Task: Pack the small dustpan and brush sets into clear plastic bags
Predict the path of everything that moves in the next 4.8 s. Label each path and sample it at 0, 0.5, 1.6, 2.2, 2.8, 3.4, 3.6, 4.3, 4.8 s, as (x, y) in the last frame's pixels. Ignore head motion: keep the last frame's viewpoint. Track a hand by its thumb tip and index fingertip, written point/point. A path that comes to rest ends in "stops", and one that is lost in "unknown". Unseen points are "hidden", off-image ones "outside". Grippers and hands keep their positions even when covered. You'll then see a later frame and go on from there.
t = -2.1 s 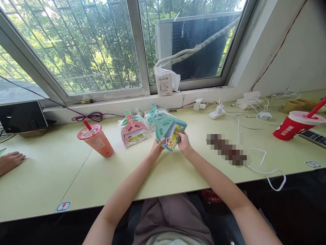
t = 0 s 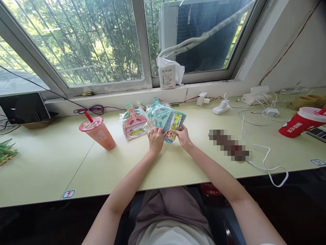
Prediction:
teal dustpan and brush set: (170, 122) (170, 124) (173, 122) (170, 124) (159, 121) (166, 126) (166, 127) (168, 126) (167, 123)
clear plastic bag: (157, 119) (159, 118) (169, 120) (169, 125) (160, 125) (166, 128) (166, 128) (168, 128) (168, 124)
left hand: (166, 134)/(165, 132) (164, 135)/(165, 134) (173, 136)/(174, 132) (169, 134)/(167, 131) (155, 130)/(155, 126) (162, 136)/(160, 134) (163, 136)/(161, 133) (164, 133)/(162, 129) (164, 131)/(153, 123)
right hand: (171, 130)/(175, 124) (172, 130)/(176, 124) (175, 128)/(179, 124) (171, 131)/(175, 128) (183, 124)/(177, 118) (181, 122)/(182, 123) (181, 122)/(182, 123) (179, 123)/(178, 124) (180, 121)/(178, 122)

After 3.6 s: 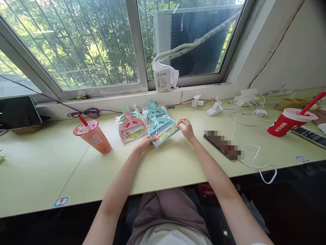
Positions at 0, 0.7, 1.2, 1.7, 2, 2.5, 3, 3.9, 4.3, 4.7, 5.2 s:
teal dustpan and brush set: (162, 129) (164, 128) (163, 125) (159, 125) (161, 123) (162, 124) (165, 123) (183, 117) (189, 115) stops
clear plastic bag: (162, 130) (164, 130) (163, 126) (159, 126) (161, 125) (162, 125) (165, 124) (183, 118) (189, 116) stops
left hand: (159, 138)/(158, 135) (160, 135)/(158, 131) (160, 133)/(150, 125) (155, 134)/(147, 126) (156, 134)/(147, 125) (156, 131)/(155, 131) (158, 131)/(159, 131) (127, 134)/(118, 131) (127, 134)/(122, 130) (127, 132)/(124, 131) (129, 133)/(128, 134)
right hand: (177, 124)/(178, 125) (175, 124)/(174, 125) (176, 123)/(174, 124) (169, 128)/(171, 125) (171, 126)/(170, 128) (173, 124)/(171, 127) (168, 129)/(168, 130) unknown

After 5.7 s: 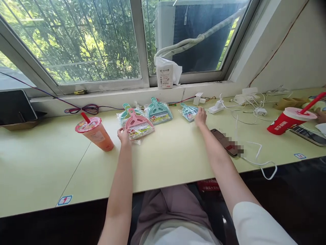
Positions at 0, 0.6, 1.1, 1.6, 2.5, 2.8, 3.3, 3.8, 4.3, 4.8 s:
pink dustpan: (138, 125) (155, 119) (161, 124) (167, 121) (152, 120) (156, 120) (170, 125) (166, 126) (151, 120) (156, 133)
pink brush with white bristles: (137, 123) (154, 118) (160, 123) (166, 120) (152, 120) (157, 120) (172, 124) (170, 127) (170, 141) (177, 138)
clear plastic bag: (138, 127) (155, 122) (160, 128) (134, 117) (137, 125) stops
yellow-green paper label: (141, 131) (159, 126) (167, 129) (171, 126) (174, 135) hidden hidden hidden hidden hidden
left hand: (129, 127)/(125, 126) (143, 124)/(144, 121) (147, 124)/(151, 122) (123, 126)/(124, 121) (144, 123)/(144, 121) (154, 128)/(151, 122) (167, 136)/(164, 126) (163, 128)/(163, 122) (142, 123)/(144, 120) (148, 126)/(147, 125)
right hand: (198, 115)/(196, 108) (159, 134)/(157, 137) (168, 127)/(170, 125) (174, 125)/(176, 122) (173, 132)/(174, 127) (170, 127)/(173, 118) (169, 126)/(170, 124) (171, 123)/(172, 126) (166, 133)/(166, 134) (176, 129)/(177, 131)

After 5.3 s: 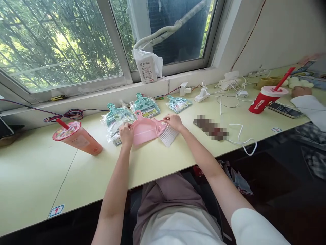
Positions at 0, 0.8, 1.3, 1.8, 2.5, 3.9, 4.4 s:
pink dustpan: (144, 130) (156, 135) (155, 137) (156, 137) (151, 124) (144, 122) hidden
pink brush with white bristles: (166, 131) (155, 133) (155, 135) (155, 134) (151, 122) (145, 122) hidden
yellow-green paper label: hidden hidden hidden hidden (167, 131) (167, 124) (167, 123)
left hand: (132, 126)/(133, 126) (148, 124)/(147, 126) (150, 126)/(146, 129) (150, 126)/(150, 131) (149, 127)/(147, 124) (147, 127)/(139, 122) unknown
right hand: (163, 121)/(162, 121) (154, 124)/(152, 120) stops

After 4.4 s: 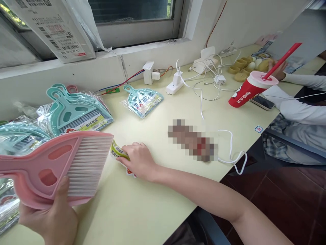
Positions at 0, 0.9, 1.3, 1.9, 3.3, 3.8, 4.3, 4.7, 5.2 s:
pink dustpan: hidden hidden (73, 160) (60, 164) (62, 168) (70, 173) (71, 171) (55, 180) (28, 194)
pink brush with white bristles: hidden hidden (75, 159) (58, 163) (55, 167) (63, 172) (66, 172) (47, 179) (17, 194)
clear plastic bag: (13, 153) (13, 153) (13, 153) (13, 153) (17, 167) (36, 157) (29, 158) (22, 154) (21, 145)
yellow-green paper label: (121, 156) (125, 149) (117, 156) (76, 178) (56, 198) (66, 198) (67, 196) (46, 215) outside
right hand: (117, 158)/(124, 157) (123, 140)/(122, 147) (125, 140)/(126, 138) (94, 157)/(100, 153) (83, 172)/(86, 162) (91, 169)/(88, 162) (93, 169)/(89, 162) (77, 179)/(80, 167) (59, 197)/(69, 174)

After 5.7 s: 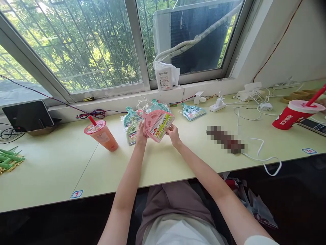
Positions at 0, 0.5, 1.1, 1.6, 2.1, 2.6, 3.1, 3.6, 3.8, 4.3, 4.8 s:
pink dustpan: (157, 124) (158, 124) (164, 118) (167, 118) (160, 121) (157, 121) (165, 124) stops
pink brush with white bristles: (155, 122) (157, 123) (163, 117) (166, 116) (159, 119) (156, 120) (164, 122) stops
clear plastic bag: (147, 116) (151, 119) (162, 119) (167, 119) (160, 123) (157, 124) (165, 126) (163, 123) stops
yellow-green paper label: (162, 126) (163, 126) (168, 123) (170, 123) (164, 125) (160, 125) (167, 127) (165, 125) (166, 126) stops
left hand: (146, 122)/(146, 120) (150, 124)/(149, 120) (158, 125)/(160, 122) (166, 129)/(167, 127) (159, 129)/(156, 126) (154, 129)/(152, 125) (162, 131)/(162, 126) (157, 132)/(155, 130) (158, 134)/(155, 130) (161, 137)/(162, 131) (159, 138)/(159, 129)
right hand: (163, 127)/(165, 125) (163, 128)/(165, 125) (169, 125)/(171, 123) (171, 126)/(173, 124) (171, 123)/(168, 122) (172, 123)/(174, 119) (180, 120)/(181, 115) (179, 119)/(178, 113) (175, 122)/(175, 118) (175, 122)/(175, 122) (174, 124)/(174, 118)

